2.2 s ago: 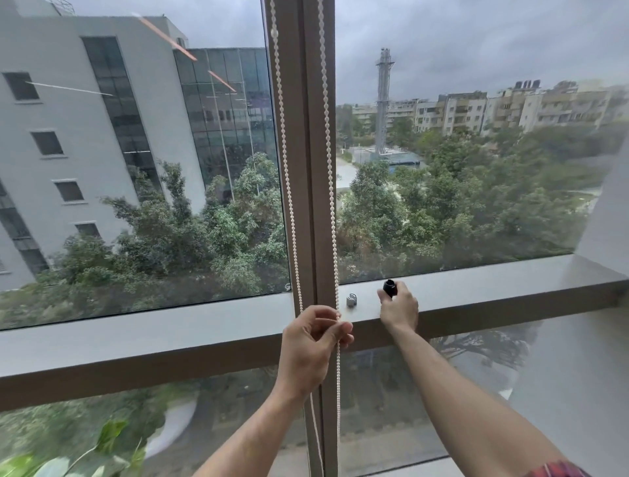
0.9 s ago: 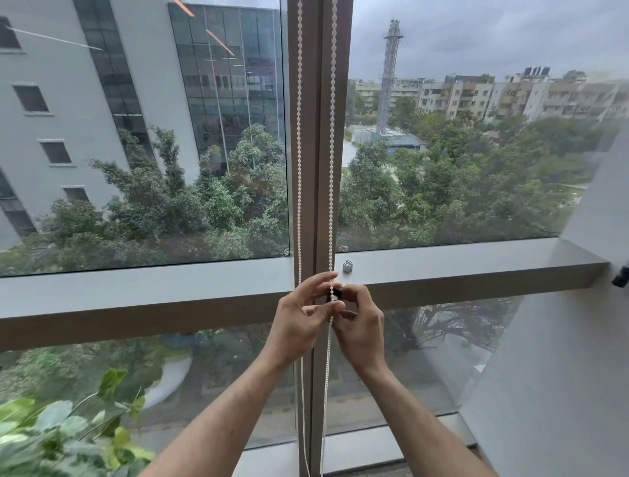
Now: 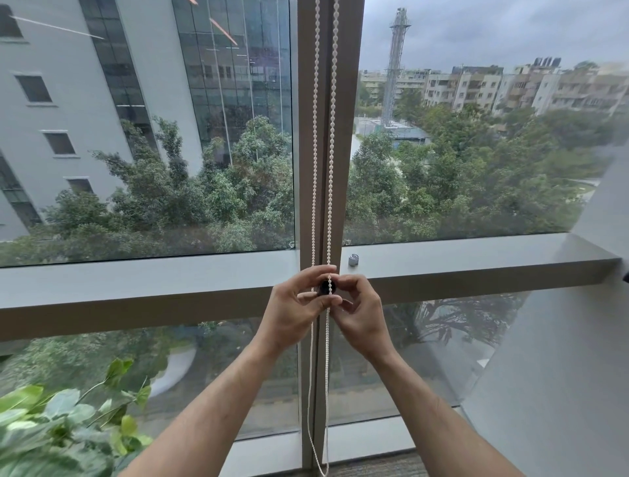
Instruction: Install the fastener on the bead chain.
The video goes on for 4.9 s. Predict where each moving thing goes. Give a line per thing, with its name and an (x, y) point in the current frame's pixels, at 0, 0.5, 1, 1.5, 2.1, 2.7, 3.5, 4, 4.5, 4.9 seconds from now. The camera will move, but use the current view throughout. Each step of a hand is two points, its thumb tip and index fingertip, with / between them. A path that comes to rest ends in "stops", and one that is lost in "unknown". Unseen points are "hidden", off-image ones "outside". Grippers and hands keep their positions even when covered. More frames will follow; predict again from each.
small grey fastener cap: (354, 260) (354, 260) (354, 259) (354, 267) (344, 284) (346, 284) (334, 284) (330, 285) stops
right hand: (329, 298)/(334, 283) (356, 272)/(361, 262) (347, 264)/(353, 253) (347, 269)/(356, 264) (338, 294)/(350, 277) (338, 291)/(346, 261) (325, 287)/(330, 267) (318, 290)/(328, 273) (320, 295)/(328, 277) (319, 296)/(329, 277)

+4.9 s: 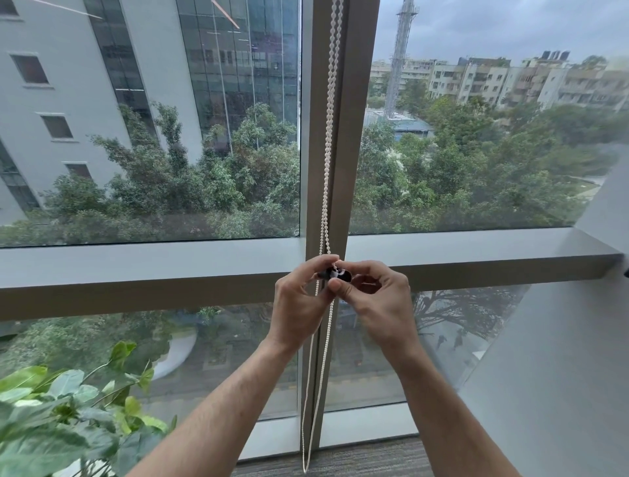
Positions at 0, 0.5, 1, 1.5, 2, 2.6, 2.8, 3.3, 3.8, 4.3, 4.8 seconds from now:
small grey fastener cap: (340, 273) (341, 272) (342, 275) (339, 277) (342, 274) (347, 276) (349, 275) (333, 274) (318, 262) (316, 264) (315, 268)
left hand: (341, 279)/(332, 255) (341, 276)/(333, 251) (341, 279)/(334, 255) (344, 277)/(337, 253) (346, 277)/(337, 257) (349, 280)/(343, 257) (352, 282)/(347, 260) (337, 277)/(338, 260) (331, 271)/(323, 256) (318, 265)/(319, 261) (311, 265)/(319, 266)
right hand: (329, 281)/(338, 263) (329, 277)/(340, 261) (330, 279)/(339, 268) (336, 275)/(338, 268) (341, 273)/(341, 267) (340, 275)/(337, 255) (343, 272)/(337, 254) (336, 274)/(326, 259) (326, 281)/(331, 261) (330, 284)/(332, 265) (332, 288)/(334, 265)

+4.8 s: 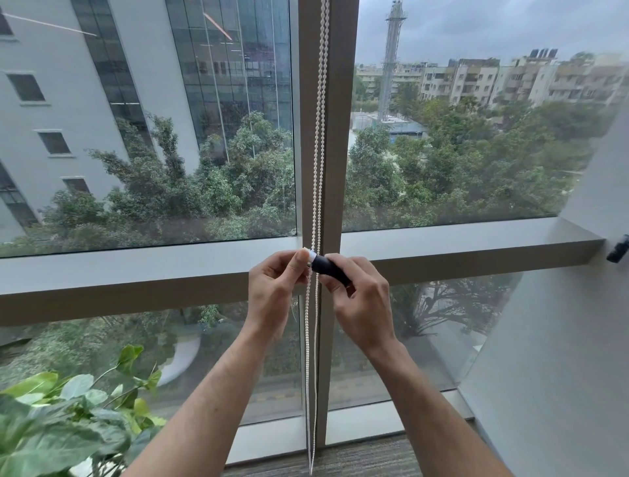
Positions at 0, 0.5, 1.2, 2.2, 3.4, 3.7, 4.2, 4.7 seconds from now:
black cylindrical fastener body: (330, 269) (333, 268) (334, 265) (335, 272) (332, 270) (331, 271) (333, 274) (334, 281)
small grey fastener cap: (310, 257) (310, 255) (310, 252) (310, 264) (306, 267) (305, 267) (307, 271) (309, 274)
left hand: (305, 254)/(313, 255) (311, 250)/(314, 251) (307, 251)/(315, 250) (304, 271)/(309, 255) (302, 275)/(308, 259) (302, 276)/(307, 259) (305, 280)/(309, 262) (305, 280)/(309, 263)
right hand: (326, 275)/(327, 254) (327, 273)/(328, 253) (326, 268)/(328, 253) (328, 273)/(329, 257) (322, 278)/(327, 258) (322, 279)/(325, 259) (323, 282)/(327, 263) (319, 285)/(318, 268)

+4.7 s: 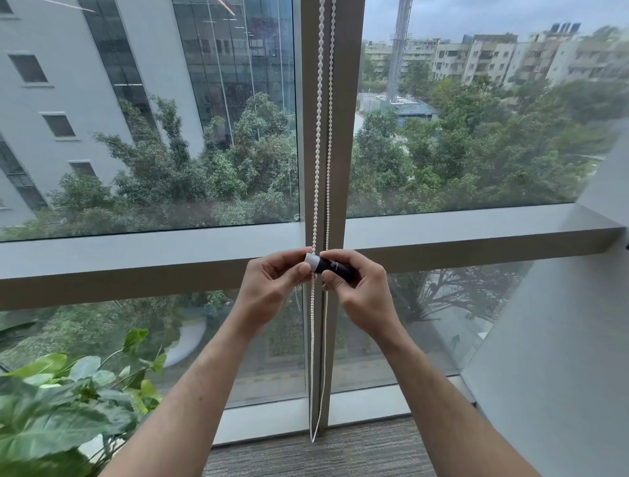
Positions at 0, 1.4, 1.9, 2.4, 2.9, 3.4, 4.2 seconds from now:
white bead chain loop: (314, 226) (326, 277) (330, 302) (326, 333) (322, 370) (325, 389) (324, 386)
black cylindrical fastener body: (337, 269) (346, 363) (350, 402) (352, 442) (344, 465) (338, 473) (326, 465)
small grey fastener cap: (312, 262) hidden hidden (340, 440) (335, 460) (335, 469) (325, 463)
left hand: (307, 268)/(311, 251) (328, 336)/(326, 334) (336, 383)/(333, 383) (333, 407)/(330, 408) (327, 430)/(326, 428) (330, 442)/(330, 438) (325, 448)/(326, 445)
right hand: (321, 274)/(321, 255) (324, 359)/(328, 365) (329, 397)/(330, 406) (334, 442)/(339, 440) (332, 463)/(333, 461) (330, 472)/(334, 466) (321, 471)/(324, 463)

